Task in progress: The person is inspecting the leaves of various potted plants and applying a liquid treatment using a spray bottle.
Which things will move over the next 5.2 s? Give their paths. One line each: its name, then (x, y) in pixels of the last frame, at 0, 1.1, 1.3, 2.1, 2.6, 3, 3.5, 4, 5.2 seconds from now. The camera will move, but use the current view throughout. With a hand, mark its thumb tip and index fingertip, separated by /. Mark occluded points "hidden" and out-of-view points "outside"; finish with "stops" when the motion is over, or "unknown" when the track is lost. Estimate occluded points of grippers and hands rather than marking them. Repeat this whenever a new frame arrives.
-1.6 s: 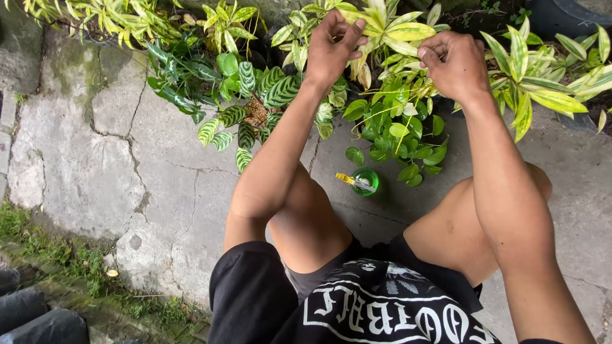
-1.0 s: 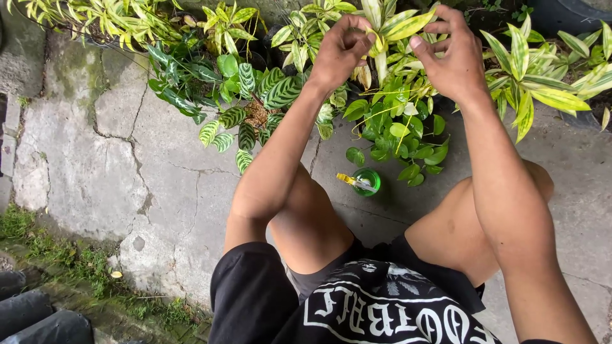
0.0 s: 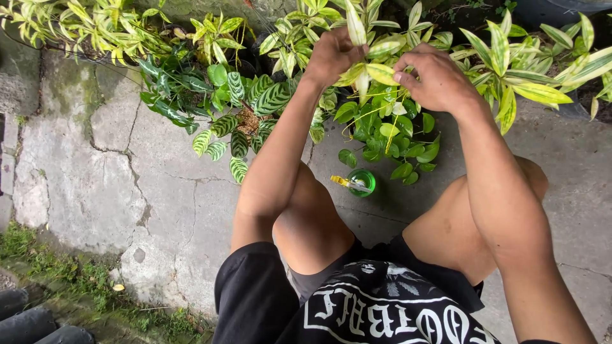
left hand: (369, 50)/(367, 44) (333, 11)/(337, 41) (324, 8)/(343, 33) (372, 61)/(370, 62) (373, 60)/(370, 62) (371, 58)/(367, 60) (372, 59)/(367, 65) (366, 44)/(358, 43) (348, 9)/(359, 23)
right hand: (398, 80)/(397, 75) (406, 90)/(404, 83) (404, 90)/(404, 82) (384, 60)/(395, 26) (395, 56)/(401, 52) (420, 43)/(419, 37) (397, 44)/(401, 40) (378, 60)/(384, 56) (417, 105)/(400, 87)

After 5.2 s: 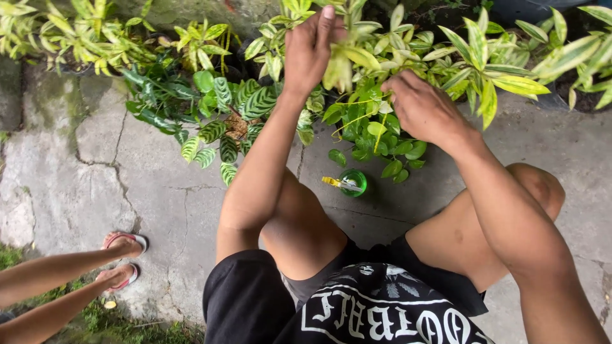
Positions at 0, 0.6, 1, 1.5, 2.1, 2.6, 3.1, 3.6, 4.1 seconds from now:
green spray bottle with white and yellow nozzle: (351, 183) (351, 183) (351, 183) (349, 183) (405, 181) (437, 173) stops
left hand: (330, 13)/(342, 27) (396, 108)/(397, 87) (405, 121)/(400, 95) (403, 109)/(397, 111) (404, 98)/(405, 96) (405, 106)/(406, 99) stops
right hand: (403, 104)/(385, 88) (405, 157)/(396, 150) (391, 179)/(387, 174) (343, 200)/(340, 165) (395, 166)/(403, 154) (436, 143)/(448, 150) (435, 142)/(444, 152) (440, 140)/(450, 149) (441, 139)/(449, 149)

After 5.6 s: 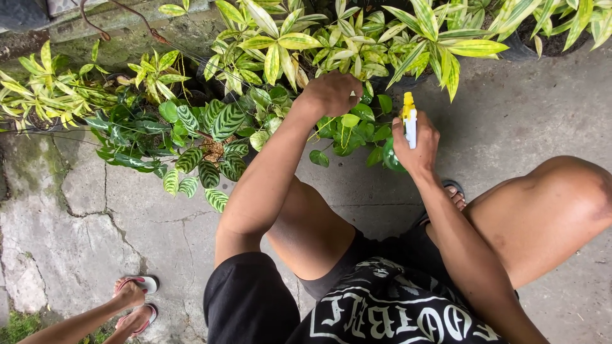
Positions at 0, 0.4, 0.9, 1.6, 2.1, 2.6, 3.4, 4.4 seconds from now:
green spray bottle with white and yellow nozzle: (402, 146) (392, 145) (398, 150) (407, 137) (419, 135) (425, 139) stops
left hand: (358, 98)/(362, 96) (351, 95)/(353, 101) (351, 100)/(352, 106) (368, 86)/(374, 72) (369, 53)/(371, 58) (413, 69)/(410, 44) (390, 34)/(389, 47) (397, 42)/(392, 54)
right hand: (396, 122)/(404, 119) (382, 124)/(385, 114) (386, 122)/(392, 123) (410, 131)/(418, 123) (414, 133)/(423, 118) (424, 100)/(447, 73) (449, 24)/(450, 18) (438, 66)/(440, 55)

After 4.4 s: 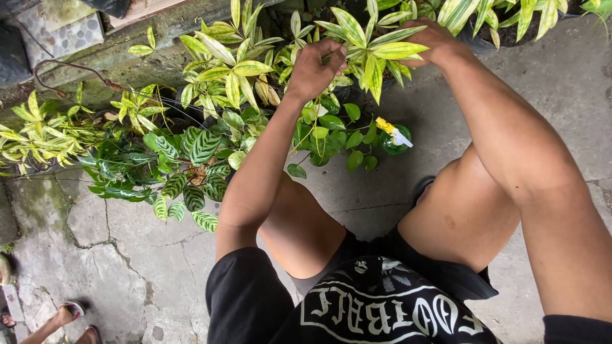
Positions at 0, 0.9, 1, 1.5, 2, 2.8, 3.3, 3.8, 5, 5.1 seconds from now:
left hand: (346, 51)/(344, 63) (349, 47)/(348, 58) (349, 47)/(348, 57) (350, 46)/(348, 59) (351, 57)/(351, 63) (359, 63)/(351, 74) (348, 60)/(354, 66) (339, 63)/(345, 53) (338, 41)/(338, 47) (336, 41)/(335, 48)
right hand: (404, 65)/(405, 54) (402, 57)/(394, 32) (396, 56)/(397, 34) (400, 54)/(393, 48) (403, 41)/(401, 31) (395, 42)/(385, 27) (397, 33)/(390, 37) (396, 48)/(390, 34) (392, 30)/(398, 26) (379, 47)/(377, 42)

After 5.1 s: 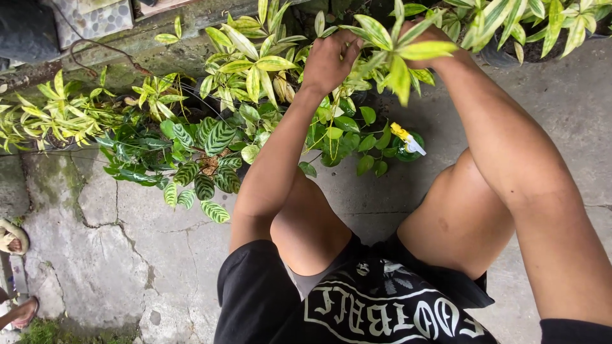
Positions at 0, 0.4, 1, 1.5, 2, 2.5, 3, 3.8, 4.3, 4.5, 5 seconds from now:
left hand: (359, 42)/(358, 49) (373, 63)/(364, 69) (388, 71)/(383, 74) (388, 49)/(384, 67) (378, 46)/(372, 65) (382, 58)/(382, 69) (451, 28)/(431, 57) (430, 112)/(423, 120) (399, 98)/(408, 90) (371, 59)/(374, 60) (400, 40)/(399, 30)
right hand: (401, 52)/(399, 48) (395, 62)/(403, 48) (423, 61)/(425, 54) (439, 75)/(447, 72) (457, 67)/(463, 57) (488, 20)/(492, 22) (510, 18)/(522, 11) (439, 76)/(432, 57) (460, 47)/(459, 20) (451, 41)/(440, 10) (414, 34)/(413, 38)

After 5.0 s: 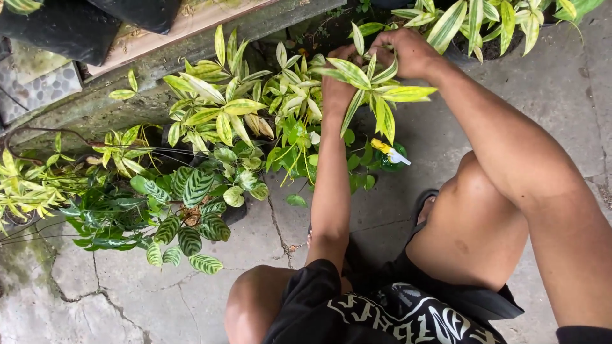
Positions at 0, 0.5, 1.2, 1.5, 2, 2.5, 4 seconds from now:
left hand: (359, 60)/(356, 50) (357, 66)/(354, 59) (352, 69)/(347, 56) (354, 64)/(346, 47) (364, 98)/(356, 101) (374, 100)/(373, 97) (375, 98)/(372, 90)
right hand: (372, 53)/(372, 56) (382, 49)/(384, 47) (381, 39)/(382, 44) (396, 82)/(385, 67) (417, 79)/(404, 69) (395, 95)/(395, 72) (402, 98)/(399, 84)

